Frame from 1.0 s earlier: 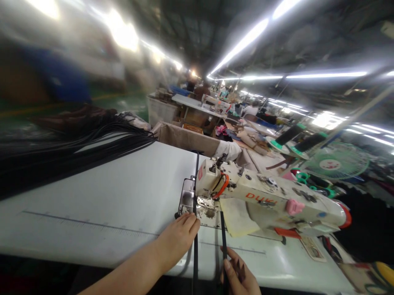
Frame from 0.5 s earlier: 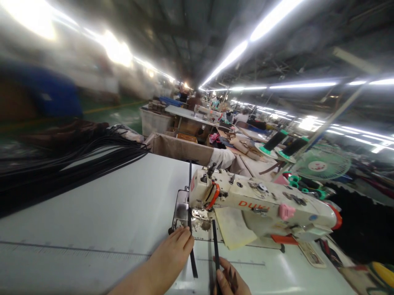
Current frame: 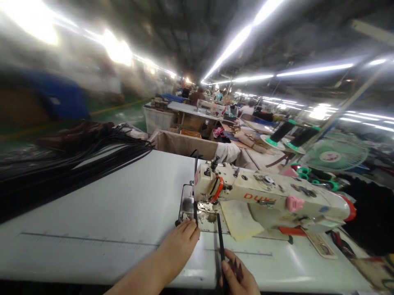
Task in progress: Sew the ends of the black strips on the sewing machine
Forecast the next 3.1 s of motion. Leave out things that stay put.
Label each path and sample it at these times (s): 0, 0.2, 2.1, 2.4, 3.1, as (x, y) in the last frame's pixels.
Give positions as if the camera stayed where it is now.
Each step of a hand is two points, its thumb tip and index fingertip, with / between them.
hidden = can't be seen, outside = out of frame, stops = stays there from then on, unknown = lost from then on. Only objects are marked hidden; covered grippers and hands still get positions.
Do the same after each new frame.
black strip: (196, 176) (197, 164) hidden hidden (180, 173)
black strip: (222, 252) (222, 259) (197, 249) (197, 248) (202, 246)
small metal thread snips: (236, 269) (235, 270) (202, 249) (202, 249) hidden
right hand: (223, 257)/(218, 249) (223, 257)/(217, 249) (199, 249)/(197, 232) (199, 248)/(196, 232) (206, 239)/(200, 235)

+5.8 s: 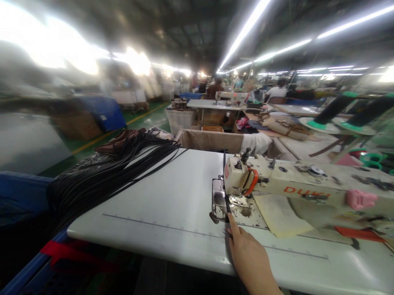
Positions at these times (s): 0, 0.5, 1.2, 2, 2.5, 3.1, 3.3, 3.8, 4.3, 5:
black strip: (145, 175) (138, 179) (128, 166) hidden hidden hidden hidden hidden hidden hidden
black strip: (228, 208) (228, 207) (228, 206) (228, 203) (227, 206) (228, 205) (227, 201) hidden hidden (194, 167)
right hand: (234, 234)/(229, 216) (234, 235)/(229, 215) (236, 236)/(229, 215) (235, 235)/(229, 216) (235, 239)/(228, 216) (238, 244)/(232, 229) (238, 243)/(232, 233) (237, 244)/(231, 232) (237, 245)/(232, 234) (237, 247)/(231, 234)

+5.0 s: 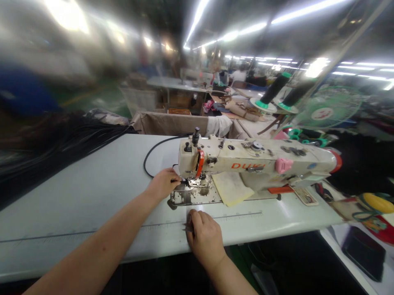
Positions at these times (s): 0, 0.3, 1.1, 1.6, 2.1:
black strip: (150, 154) (149, 168) (158, 179) (153, 184) (181, 197)
small metal thread snips: (189, 226) (189, 225) (207, 216) hidden hidden
left hand: (178, 181)/(181, 182) (179, 192)/(181, 188) (188, 216)/(190, 200) (176, 228)/(188, 222) (184, 219)/(192, 202)
right hand: (194, 224)/(189, 214) (194, 225)/(189, 215) (201, 210)/(195, 206) (195, 225)/(187, 220) (193, 234)/(187, 229)

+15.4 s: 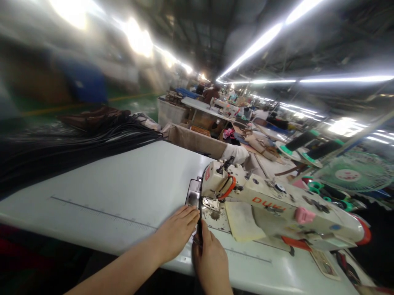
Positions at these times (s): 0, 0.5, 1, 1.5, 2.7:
black strip: (200, 217) (200, 207) (201, 200) (198, 193) (188, 167)
left hand: (195, 227)/(201, 216) (195, 222)/(201, 212) (194, 213)/(201, 205) (196, 195)/(202, 196) (192, 200)/(194, 201)
right hand: (202, 241)/(201, 220) (204, 236)/(200, 227) (204, 240)/(200, 231) (204, 241)/(200, 233) (206, 247)/(200, 239)

